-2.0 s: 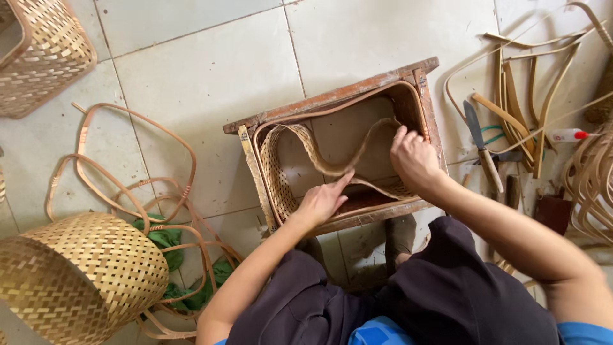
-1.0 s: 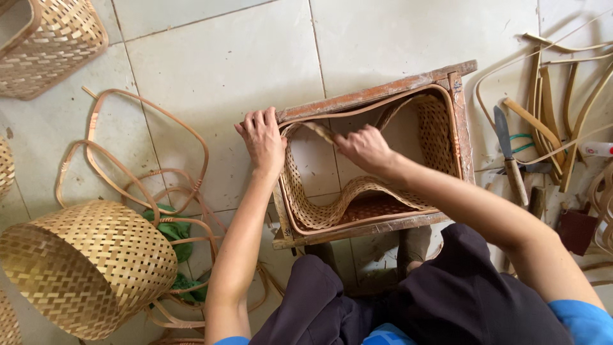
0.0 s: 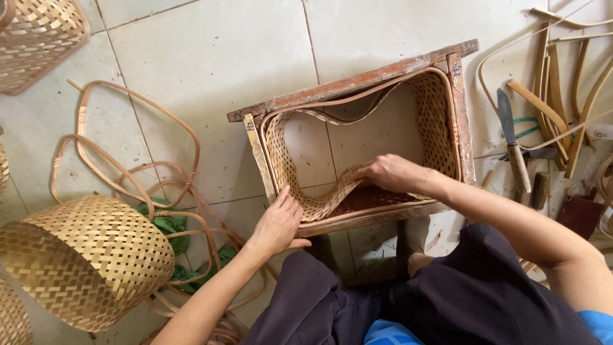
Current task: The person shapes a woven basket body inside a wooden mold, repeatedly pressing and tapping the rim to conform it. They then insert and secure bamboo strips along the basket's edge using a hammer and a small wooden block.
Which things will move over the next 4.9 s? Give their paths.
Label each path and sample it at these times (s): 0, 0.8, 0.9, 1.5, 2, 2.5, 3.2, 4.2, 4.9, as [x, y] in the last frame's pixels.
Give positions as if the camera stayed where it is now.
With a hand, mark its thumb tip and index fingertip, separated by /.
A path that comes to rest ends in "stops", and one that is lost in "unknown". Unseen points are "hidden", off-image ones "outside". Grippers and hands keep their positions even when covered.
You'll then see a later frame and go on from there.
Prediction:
woven bamboo basket sleeve: [356, 153] [356, 161] [355, 158] [348, 152] [350, 154] [353, 160] [341, 168] [339, 174] [332, 168]
left hand: [310, 248]/[294, 208] [275, 131]/[253, 97] [271, 131]/[252, 99] [299, 144]/[303, 112] [362, 190]/[365, 183] [368, 197]/[372, 192] [325, 157]/[323, 155] [332, 154]/[322, 154] [358, 198]/[361, 194]
right hand: [368, 173]/[353, 174] [328, 129]/[323, 117] [333, 124]/[324, 120] [334, 135]/[322, 107] [414, 102]/[431, 43] [436, 67]/[429, 37] [407, 106]/[420, 60] [415, 107]/[419, 97] [428, 240]/[413, 191]

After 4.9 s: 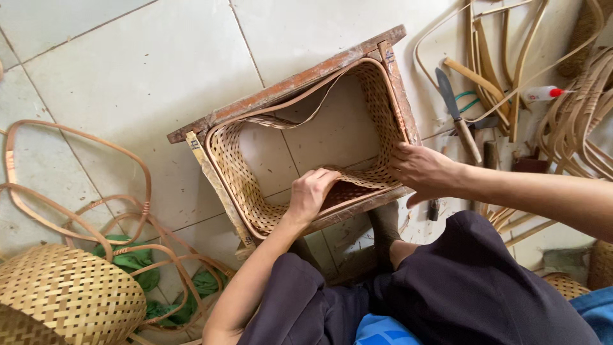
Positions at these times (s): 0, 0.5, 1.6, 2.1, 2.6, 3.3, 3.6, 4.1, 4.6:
left hand: [336, 178]/[338, 173] [338, 186]/[342, 185] [294, 221]/[288, 190] [276, 102]/[273, 98] [241, 128]/[202, 91] [216, 138]/[191, 115] [214, 137]/[191, 114] [317, 146]/[314, 136] [347, 222]/[343, 187]
right hand: [405, 205]/[385, 162] [394, 205]/[398, 168] [314, 178]/[308, 173] [360, 71]/[352, 46] [306, 138]/[296, 111] [296, 126]/[287, 122] [289, 119]/[282, 112] [372, 68]/[358, 33] [316, 184]/[305, 185]

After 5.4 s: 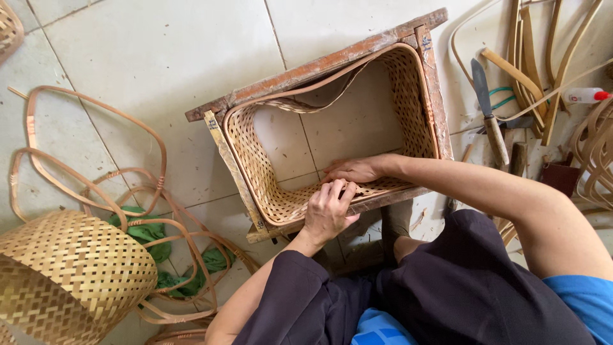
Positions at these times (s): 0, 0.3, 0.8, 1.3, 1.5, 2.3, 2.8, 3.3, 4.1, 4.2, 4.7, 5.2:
left hand: [359, 213]/[352, 183] [346, 138]/[326, 115] [319, 120]/[315, 126] [332, 122]/[318, 77] [336, 111]/[308, 56] [290, 92]/[288, 88] [261, 99]/[252, 91] [232, 111]/[228, 109] [354, 216]/[354, 185] [354, 216]/[355, 188] [352, 216]/[356, 192] [343, 126]/[325, 75]
right hand: [334, 178]/[326, 182] [339, 155]/[336, 150] [408, 51]/[399, 14] [347, 132]/[347, 127] [319, 140]/[330, 135] [321, 87]/[316, 78] [320, 85]/[312, 74] [302, 95]/[299, 86] [426, 181]/[426, 157] [431, 186]/[438, 169] [333, 186]/[324, 177] [323, 126]/[320, 130]

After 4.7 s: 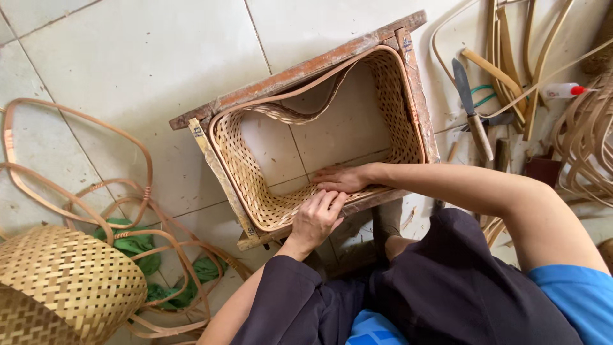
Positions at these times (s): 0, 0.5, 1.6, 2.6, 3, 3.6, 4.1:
left hand: [339, 219]/[342, 194] [327, 130]/[305, 80] [333, 186]/[337, 173] [309, 106]/[286, 55] [318, 109]/[289, 61] [310, 106]/[292, 50] [221, 118]/[191, 74]
right hand: [320, 190]/[311, 181] [308, 130]/[304, 134] [403, 175]/[411, 172] [288, 228]/[257, 204] [292, 229]/[264, 204] [298, 112]/[303, 116] [292, 110]/[282, 97]

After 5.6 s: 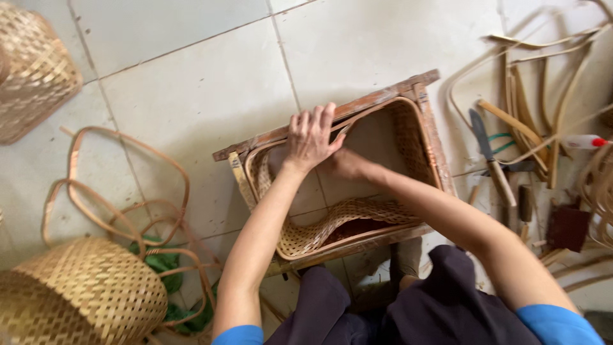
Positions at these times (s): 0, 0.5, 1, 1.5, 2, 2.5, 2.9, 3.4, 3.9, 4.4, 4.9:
woven bamboo basket sleeve: [343, 182] [340, 177] [341, 188] [348, 196] [349, 195] [509, 241] hidden hidden hidden hidden hidden
woven bamboo basket sleeve: [79, 295] [79, 295] [79, 295] [79, 295] hidden hidden hidden hidden outside outside [361, 302]
left hand: [343, 132]/[329, 103] [344, 139]/[324, 101] [353, 217]/[346, 171] [340, 227]/[337, 225] [340, 254]/[343, 250] [340, 290]/[306, 256] [260, 254]/[233, 227] [271, 257]/[264, 244] [98, 297]/[24, 338] outside [209, 293]/[235, 279]
right hand: [331, 173]/[320, 165] [307, 271]/[291, 240] [393, 133]/[386, 105] [420, 147]/[407, 136] [331, 167]/[335, 151] outside unknown

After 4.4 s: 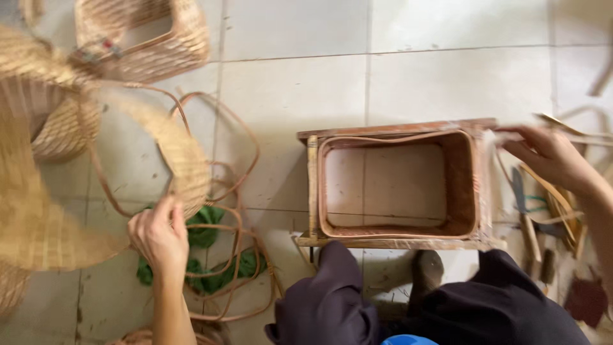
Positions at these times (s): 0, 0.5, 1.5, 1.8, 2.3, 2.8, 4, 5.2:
woven bamboo basket sleeve: [91, 172] [410, 191] [409, 158] [438, 145] [398, 188] [427, 181] [403, 179] [385, 179]
left hand: [181, 205]/[178, 200] [288, 199]/[311, 192] [372, 141]/[377, 129] [375, 156]/[362, 118] [250, 209]/[259, 185] [333, 194]/[328, 174] [372, 206]/[357, 168] [378, 184]/[379, 175]
right hand: [507, 145]/[497, 128] [478, 143]/[483, 101] [401, 157]/[403, 139] [422, 137]/[401, 125] [403, 189]/[382, 175] [427, 192]/[411, 177] [385, 193]/[387, 182] [455, 191]/[452, 175]

